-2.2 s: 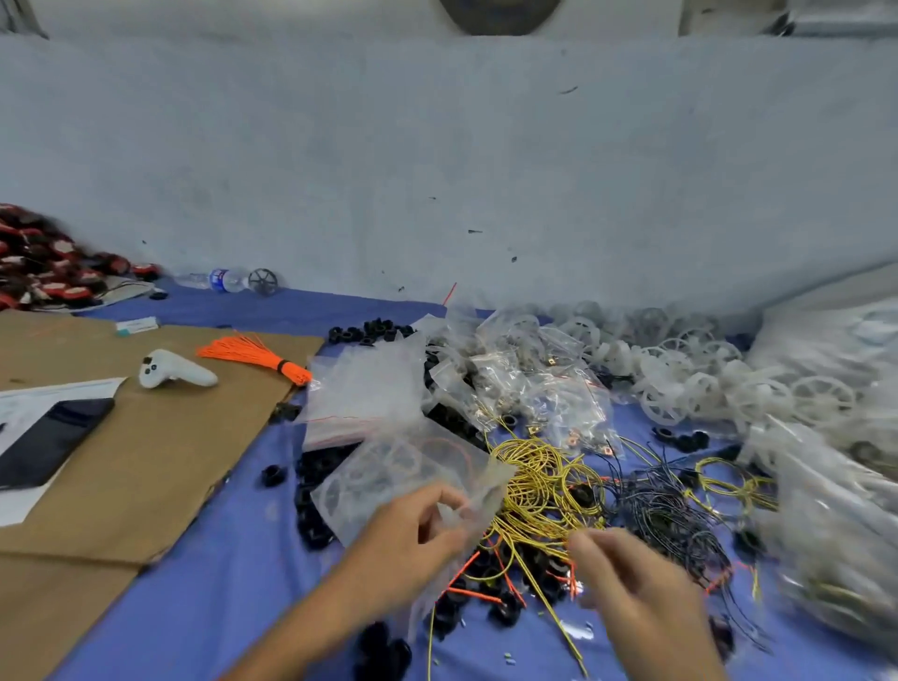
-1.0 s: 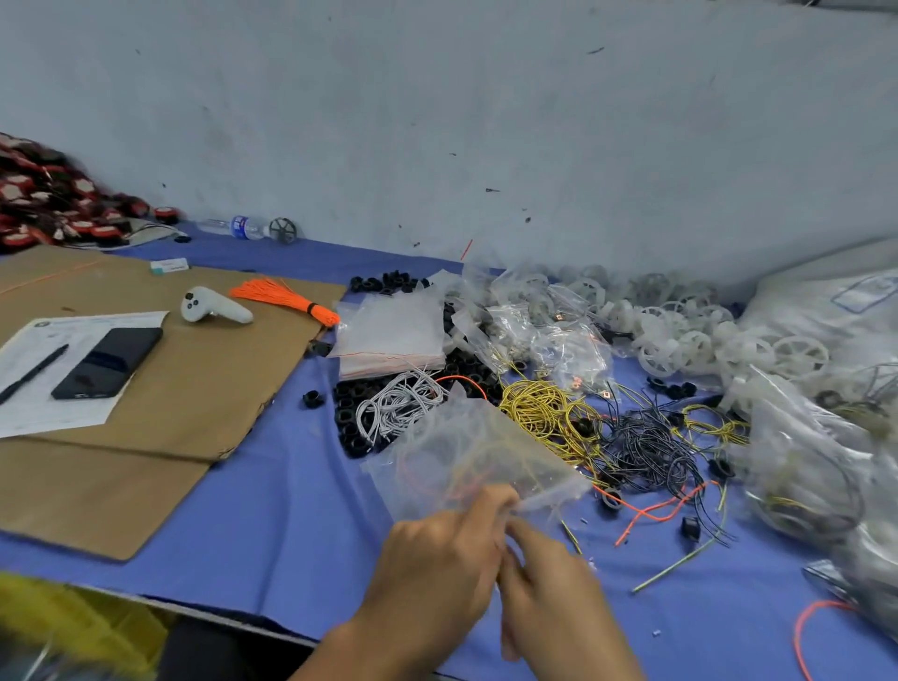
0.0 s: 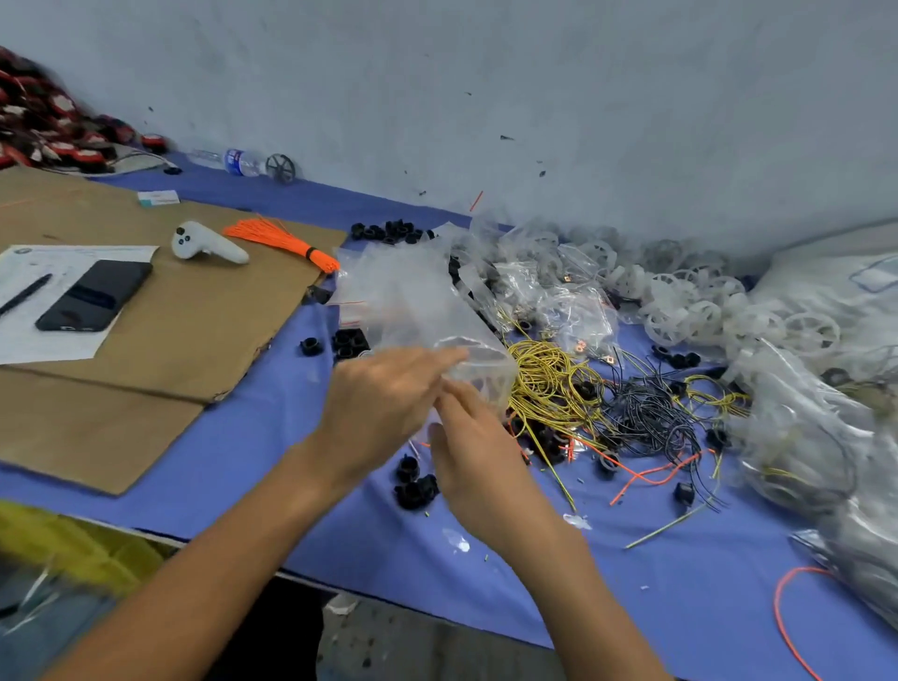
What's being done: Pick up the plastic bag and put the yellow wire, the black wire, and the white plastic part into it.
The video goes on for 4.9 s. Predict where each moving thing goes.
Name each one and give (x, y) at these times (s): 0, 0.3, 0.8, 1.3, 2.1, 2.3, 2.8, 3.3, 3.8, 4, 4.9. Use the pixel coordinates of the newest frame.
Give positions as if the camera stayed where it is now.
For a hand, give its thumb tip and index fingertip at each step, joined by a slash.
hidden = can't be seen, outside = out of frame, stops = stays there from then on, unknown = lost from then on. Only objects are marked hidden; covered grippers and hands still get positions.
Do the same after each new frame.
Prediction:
clear zip plastic bag: (418, 316) (354, 277) (322, 284) (330, 277) (377, 358) (379, 352) (402, 338) (473, 353) (469, 352) (477, 347) (499, 370)
coiled white wire: hidden hidden hidden (423, 290) (495, 369) (498, 363) (496, 373) hidden hidden hidden hidden
left hand: (430, 362)/(461, 345) (336, 276)/(358, 245) (281, 268)/(300, 239) (292, 269)/(307, 240) (459, 341)/(477, 341) (482, 359)/(473, 368) (484, 368)/(486, 363) (510, 389)/(537, 371) (441, 323)/(462, 299) (445, 322)/(465, 299) (484, 351)/(491, 318)
right hand: (445, 428)/(427, 399) (451, 445)/(438, 436) (380, 352)/(370, 341) (439, 274)/(441, 278) (527, 361)/(519, 356) (522, 362)/(515, 354) (515, 371)/(517, 403) unknown

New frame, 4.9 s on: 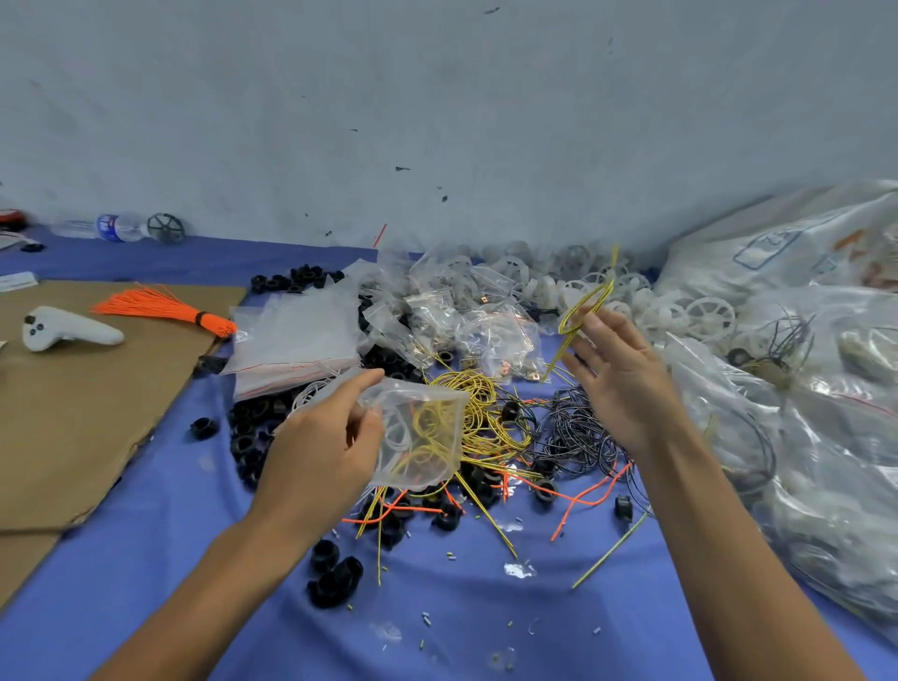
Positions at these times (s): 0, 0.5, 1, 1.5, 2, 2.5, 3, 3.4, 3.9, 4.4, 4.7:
clear zip plastic bag: (400, 428) (359, 428) (359, 434) (377, 447) (372, 445) (379, 445) (356, 422) (345, 423) (347, 434) stops
coiled yellow wire: (586, 309) (421, 545) (389, 490) (357, 436) (353, 433) (353, 428) (347, 429) (337, 425) (329, 423) (327, 422) (319, 416)
coiled black wire: hidden hidden hidden hidden (616, 426) (616, 385) (408, 506) (390, 482) (368, 453) (347, 427) (336, 422)
small clear packet of parts: hidden hidden hidden hidden hidden hidden hidden hidden (369, 327) (378, 321) (411, 288)
left hand: (378, 411)/(384, 370) (401, 444)/(407, 401) (393, 472)/(417, 436) (377, 455)/(394, 427) (373, 452)/(390, 422) (384, 448)/(397, 410) (392, 450)/(407, 419) (386, 455)/(405, 424) (367, 438)/(383, 399) (388, 471)/(408, 439) (367, 442)/(388, 403)
right hand: (582, 321)/(587, 315) (394, 501)/(387, 513) unknown

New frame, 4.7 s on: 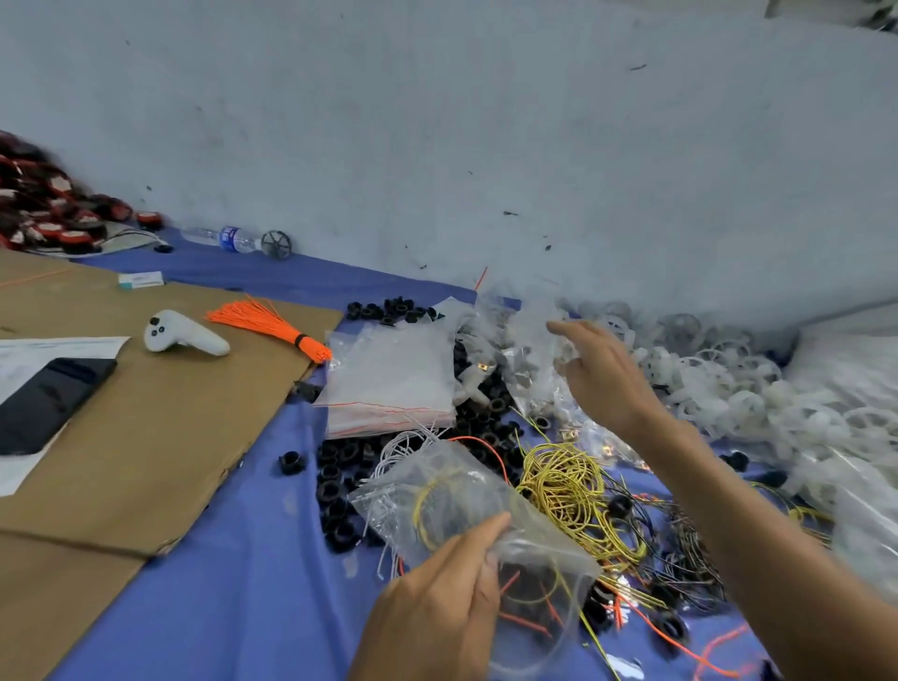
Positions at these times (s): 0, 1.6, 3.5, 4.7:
clear zip plastic bag: (477, 534) (465, 529) hidden (470, 556)
coiled yellow wire: (446, 506) (435, 516) hidden (444, 554)
left hand: (500, 551)/(530, 507) (526, 591)/(545, 530) unknown

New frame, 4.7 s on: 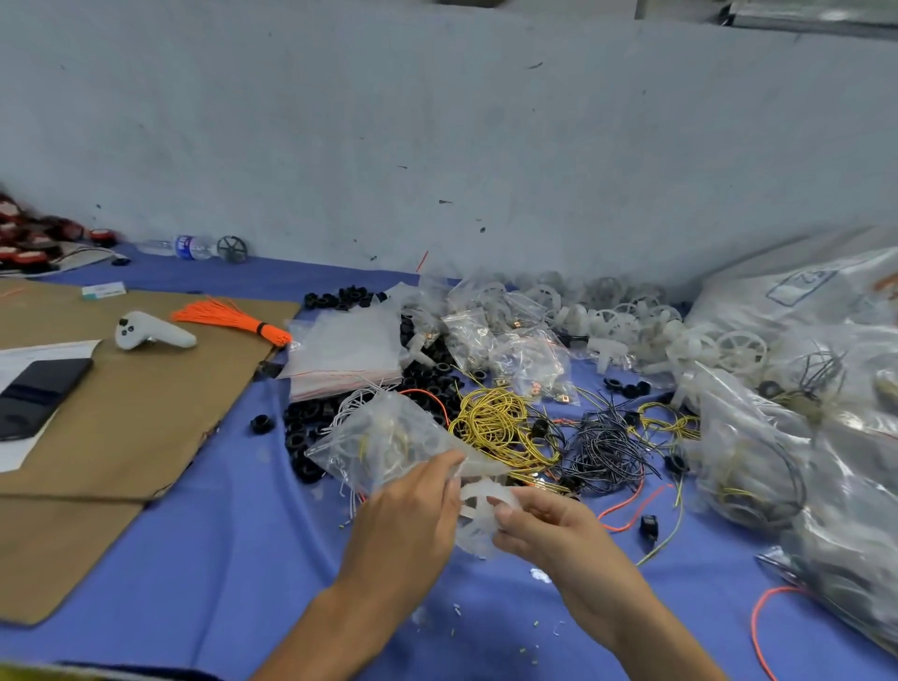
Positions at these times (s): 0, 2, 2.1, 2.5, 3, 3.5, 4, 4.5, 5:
clear zip plastic bag: (396, 447) (372, 429) (371, 420) (395, 454) (375, 464) (380, 445) (345, 358) (406, 365) (358, 381)
coiled yellow wire: (376, 447) hidden hidden hidden (362, 430) (347, 421) (334, 427) (414, 422) hidden
white plastic wheel part: (485, 517) (372, 420) (370, 413) (393, 447) (374, 454) (369, 438) (364, 407) (420, 352) (370, 425)
left hand: (460, 482)/(468, 453) (424, 442)/(441, 417) (421, 429)/(437, 406) (461, 510)/(476, 478) (471, 594)/(481, 538) (424, 467)/(439, 440) (315, 207)/(343, 221) (386, 369)/(400, 375) (377, 472)/(355, 402)
right hand: (497, 509)/(480, 502) (421, 497)/(409, 496) (428, 481)/(411, 483) (506, 433)/(489, 425) (369, 451)/(375, 461) (503, 445)/(462, 424) (356, 388)/(360, 378) (423, 293)/(432, 313) (407, 386)/(406, 365)

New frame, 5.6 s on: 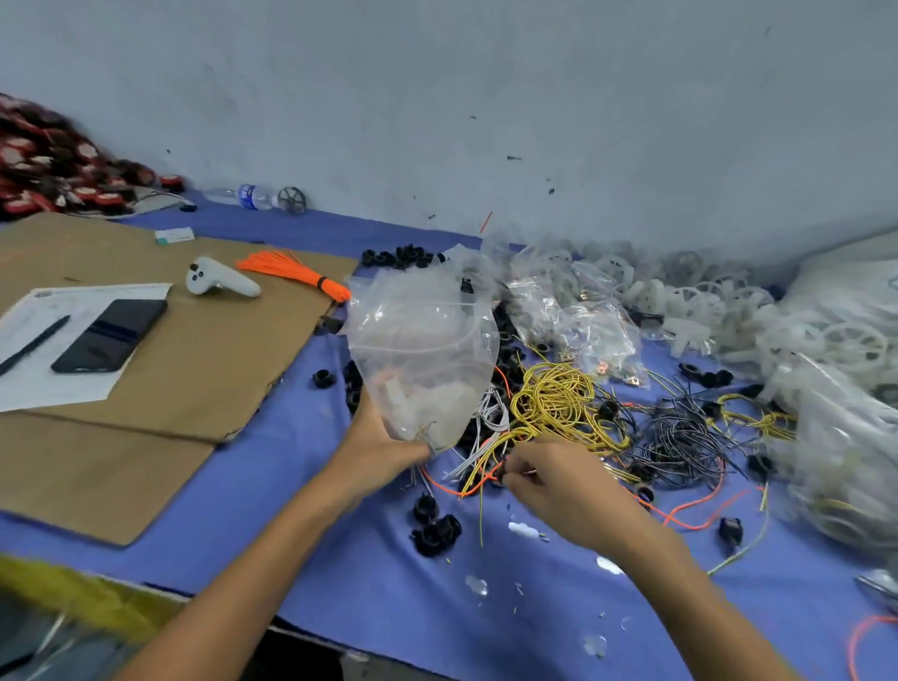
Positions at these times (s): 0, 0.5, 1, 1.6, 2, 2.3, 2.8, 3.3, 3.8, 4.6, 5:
clear zip plastic bag: (424, 358) (427, 366) (424, 379) (570, 438) (589, 442) (598, 452) (600, 484) (600, 479) (592, 474) stops
coiled yellow wire: hidden hidden hidden (587, 431) (586, 441) (589, 449) (595, 455) (594, 451) stops
white plastic wheel part: (428, 407) (433, 408) (430, 430) (589, 495) (599, 506) (606, 517) (606, 529) (605, 521) (601, 519) stops
small black plastic ring: (501, 475) (418, 337) (442, 430) (552, 494) (571, 497) (576, 505) (580, 525) (576, 517) (573, 511) (563, 507) (561, 508)
left hand: (434, 451)/(410, 382) (437, 451)/(408, 373) (388, 379)/(376, 341) (475, 363)/(473, 340) (532, 356)/(527, 356) (534, 347)/(531, 365) (541, 362)/(537, 382) (545, 368)/(543, 373) (543, 367)/(541, 372) (576, 375)/(569, 370) (593, 371)/(582, 360)
right hand: (506, 471)/(508, 478) (453, 309)/(428, 320) (492, 322)/(486, 329) (621, 348)/(621, 349) (665, 363)/(660, 364) (690, 341)/(650, 323) (556, 377)/(554, 374) (559, 369)/(560, 371) (568, 376)/(578, 376) (616, 371)/(612, 378) (634, 374)/(627, 380)

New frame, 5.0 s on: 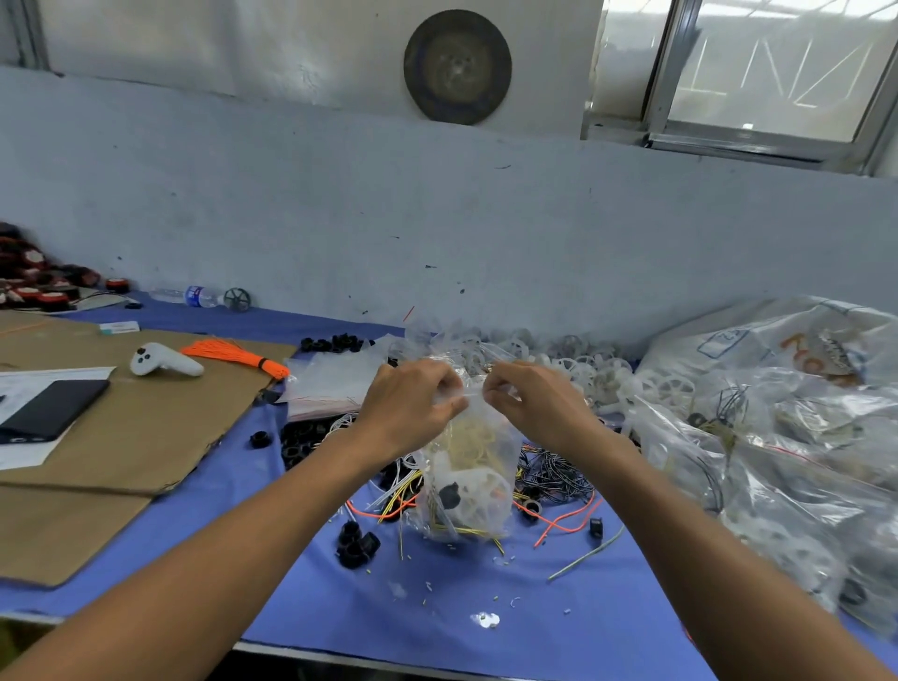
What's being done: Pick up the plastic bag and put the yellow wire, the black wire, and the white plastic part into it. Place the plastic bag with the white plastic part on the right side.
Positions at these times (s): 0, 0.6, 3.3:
left hand: (465, 391)/(459, 386) (484, 385)/(479, 386) (329, 430)/(334, 434)
right hand: (490, 390)/(487, 396) (494, 390)/(498, 397) (543, 453)/(542, 448)

